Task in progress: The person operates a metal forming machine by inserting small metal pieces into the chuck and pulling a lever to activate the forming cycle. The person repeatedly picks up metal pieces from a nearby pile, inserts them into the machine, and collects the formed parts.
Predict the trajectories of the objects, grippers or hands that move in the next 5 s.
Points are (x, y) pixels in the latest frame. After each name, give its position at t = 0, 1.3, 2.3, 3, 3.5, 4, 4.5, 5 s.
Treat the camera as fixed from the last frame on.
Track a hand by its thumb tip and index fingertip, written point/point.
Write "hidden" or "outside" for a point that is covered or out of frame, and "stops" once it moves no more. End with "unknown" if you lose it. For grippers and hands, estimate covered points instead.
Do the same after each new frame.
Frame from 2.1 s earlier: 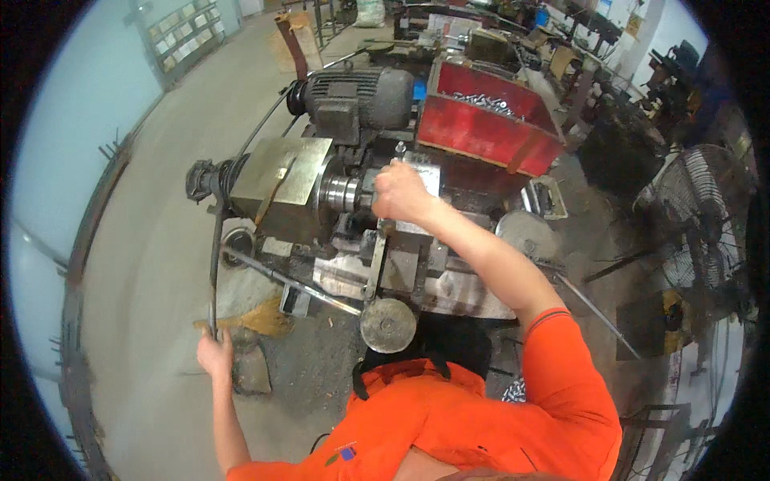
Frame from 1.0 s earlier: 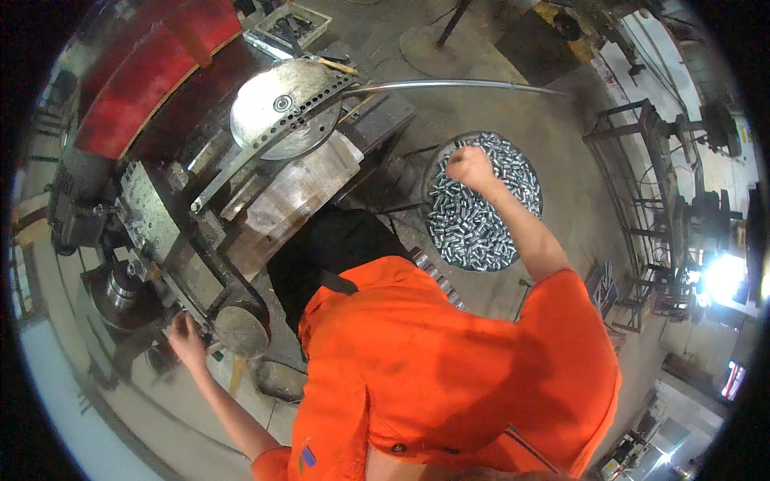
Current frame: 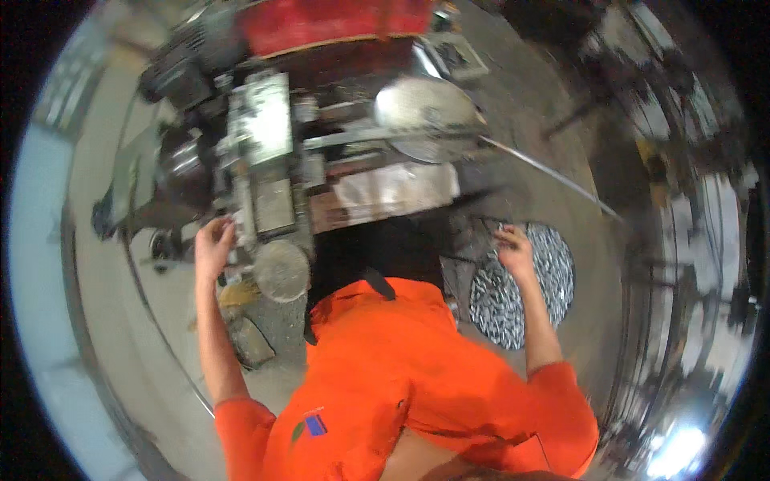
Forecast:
long curved steel lever: (144, 307) (139, 323) (132, 319) (132, 313) stops
steel lever with large disc: (547, 172) (547, 172) (547, 172) (553, 172) (510, 213) (478, 224) (554, 176) (561, 190)
small shiny metal piece: (502, 234) (230, 136) (238, 135) (229, 145) stops
left hand: (230, 226)/(229, 221) (155, 317)/(147, 314) (150, 356)/(148, 354) (219, 272)/(213, 264) (175, 252)/(180, 252) (177, 251)/(182, 252) (177, 249)/(188, 250) (237, 263)/(229, 272)
right hand: (499, 247)/(496, 233) (242, 155)/(231, 147) (244, 156)/(226, 147) (535, 170)/(535, 143) (525, 264)/(528, 252) (484, 289)/(477, 276) (560, 186)/(575, 164) (498, 240)/(502, 218)

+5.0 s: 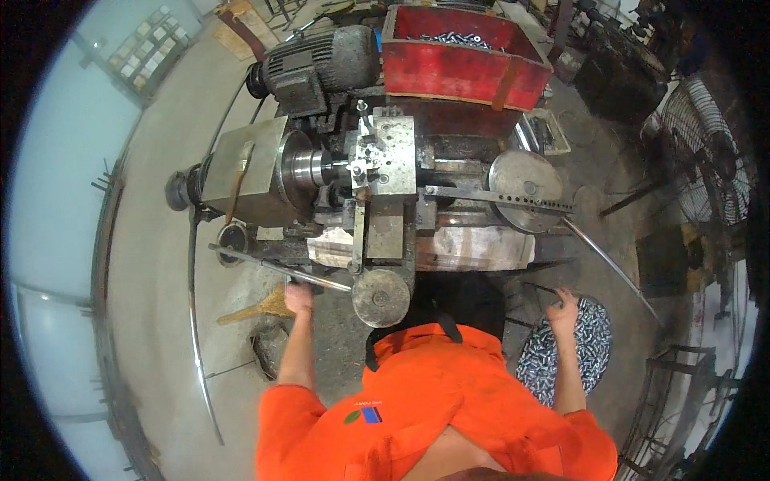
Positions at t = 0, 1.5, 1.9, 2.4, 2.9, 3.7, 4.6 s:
long curved steel lever: (191, 292) (211, 282) (216, 292) (216, 292) (216, 292) (216, 292) (216, 306)
small shiny metal piece: (340, 166) (388, 63) hidden hidden hidden hidden hidden
small shiny metal piece: hidden hidden hidden hidden (560, 303) (427, 250) (349, 159)
left hand: (304, 276)/(292, 282) (236, 327)/(223, 331) (296, 262)/(290, 253) (314, 246)/(309, 247) (316, 243)/(310, 243) (436, 254)/(427, 268) (236, 350)/(231, 356)
right hand: (554, 306)/(561, 287) (396, 109)/(393, 87) (550, 188)/(547, 159) (556, 319)/(558, 311) (551, 318)/(555, 312) (448, 293)/(428, 276) (357, 177)/(350, 171)

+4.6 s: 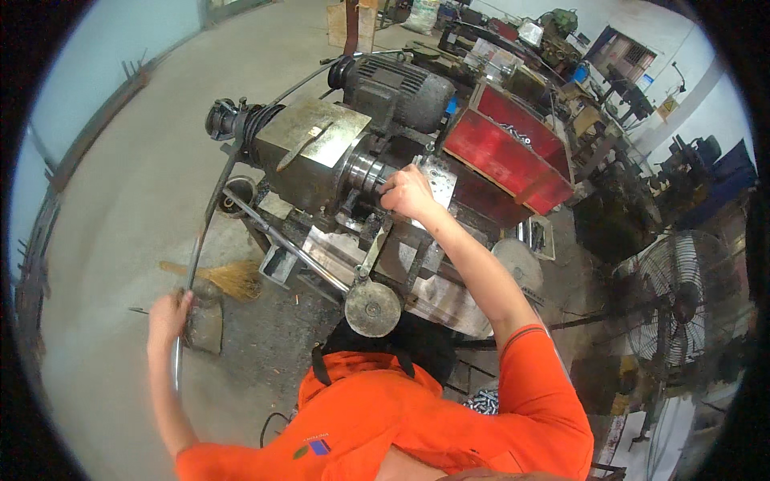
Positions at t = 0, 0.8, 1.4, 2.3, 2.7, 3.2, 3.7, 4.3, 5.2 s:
long curved steel lever: (199, 240) (167, 212) (183, 217) (183, 217) (183, 217) (183, 217) (183, 217) (183, 217) (182, 235)
short steel lever with small disc: (289, 245) (289, 245) (289, 245) (271, 242) (267, 241) (282, 251) stops
steel lever with large disc: (553, 343) (553, 343) (553, 343) (502, 363) (515, 365) (566, 362) stops
sliding steel tool block: (436, 184) (436, 184) (436, 184) (429, 195) stops
left hand: (191, 295)/(180, 299) (140, 256)/(137, 252) (262, 267)/(260, 254) (247, 209)/(244, 212) (247, 208)/(240, 220) (247, 233)/(241, 236) (278, 270)/(267, 267) (204, 242)/(197, 231) (175, 258)/(168, 258)
right hand: (390, 200)/(385, 192) (396, 207)/(389, 191) (528, 320)/(530, 303) (473, 414)/(472, 397) (495, 410)/(500, 398) (538, 365)/(561, 354) (474, 378)/(478, 365) (492, 262)/(485, 249) (382, 197)/(381, 192)

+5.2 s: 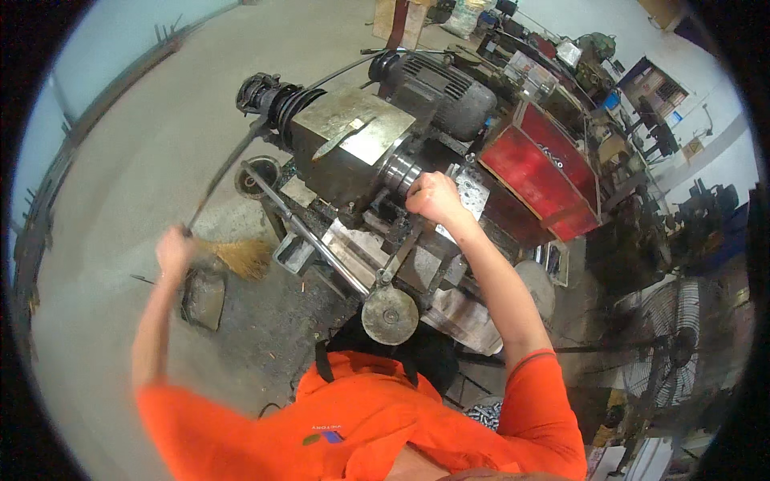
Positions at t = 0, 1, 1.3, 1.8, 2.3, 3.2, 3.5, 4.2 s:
long curved steel lever: (199, 210) (241, 195) stops
left hand: (188, 232)/(180, 231) (249, 253)/(246, 229) (343, 225)/(344, 217) (336, 227)/(330, 224) (332, 221)/(326, 218) (334, 222)/(325, 217) stops
right hand: (415, 202)/(413, 196) (578, 289)/(580, 273) (553, 367)/(557, 356) (468, 411)/(471, 409) (467, 421)/(472, 413) (467, 415)/(472, 405) (467, 409)/(469, 406) (470, 405)/(472, 405)

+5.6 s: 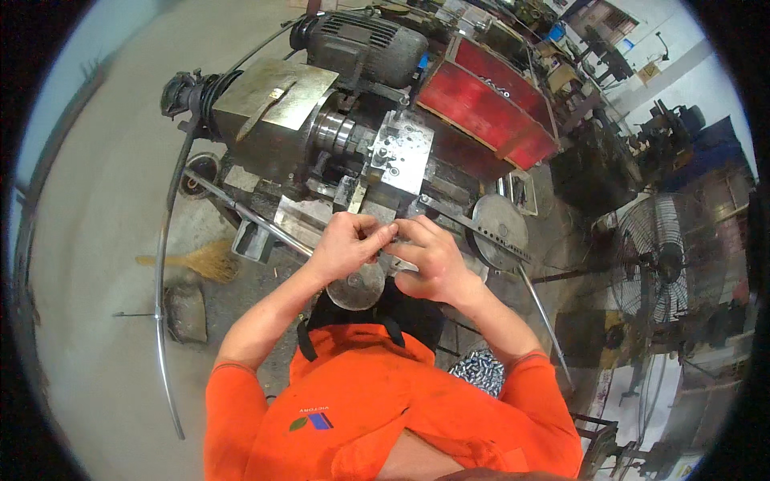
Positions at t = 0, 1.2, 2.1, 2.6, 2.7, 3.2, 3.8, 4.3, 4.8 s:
long curved steel lever: (162, 240) (162, 242) (138, 208) stops
steel lever with large disc: (541, 313) (541, 313) (541, 313) (535, 315) (530, 320) (487, 326) (543, 312) (545, 316) (542, 323)
sliding steel tool block: (401, 153) (401, 153) (401, 153) (387, 155) (385, 155) (389, 153) (398, 153) (403, 151) (403, 151)
small shiny metal piece: (392, 236) (363, 141) (347, 145) stops
left hand: (393, 229)/(380, 245) (157, 302)/(153, 299) (242, 253)/(236, 241) (202, 198)/(199, 201) (205, 187)/(206, 197) (218, 189)/(219, 193) (226, 187)/(226, 200) (247, 237)/(236, 246) (248, 255)/(239, 249)
right hand: (406, 272)/(391, 247) (362, 159)/(361, 155) (490, 245)/(486, 222) (535, 334)/(543, 331) (527, 341)/(536, 339) (470, 368)/(464, 362) (543, 323)/(558, 314) (537, 324)/(552, 313) (522, 324)/(547, 310)

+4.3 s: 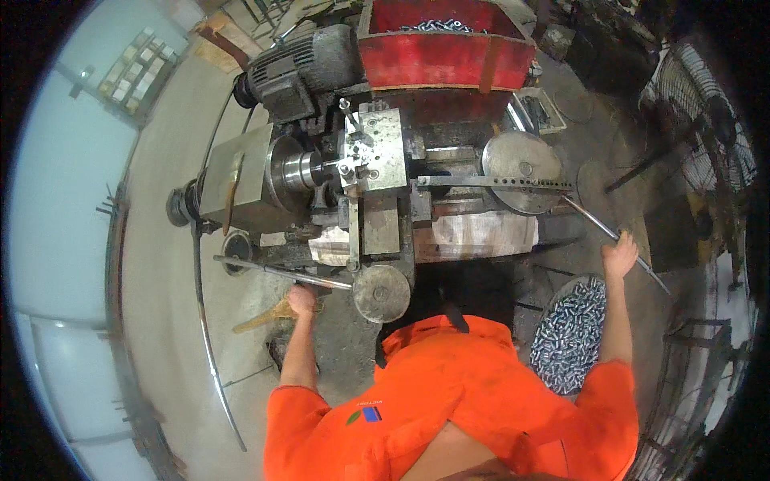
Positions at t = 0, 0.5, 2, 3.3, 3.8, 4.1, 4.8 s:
long curved steel lever: (200, 307) (200, 307) (222, 316) (228, 293) stops
small shiny metal piece: hidden hidden hidden hidden hidden (556, 298) (503, 244)
left hand: (306, 280)/(300, 291) (311, 295)/(302, 293) (239, 354)/(236, 359) (317, 251)/(316, 250) (311, 246)/(307, 249) (307, 246)/(303, 245) (428, 241)/(423, 236)
right hand: (611, 247)/(623, 230) (596, 254)/(615, 230) (333, 176)/(332, 171) (571, 310)/(572, 299) (557, 319)/(555, 310) (554, 317)/(553, 303) (513, 285)/(501, 257)

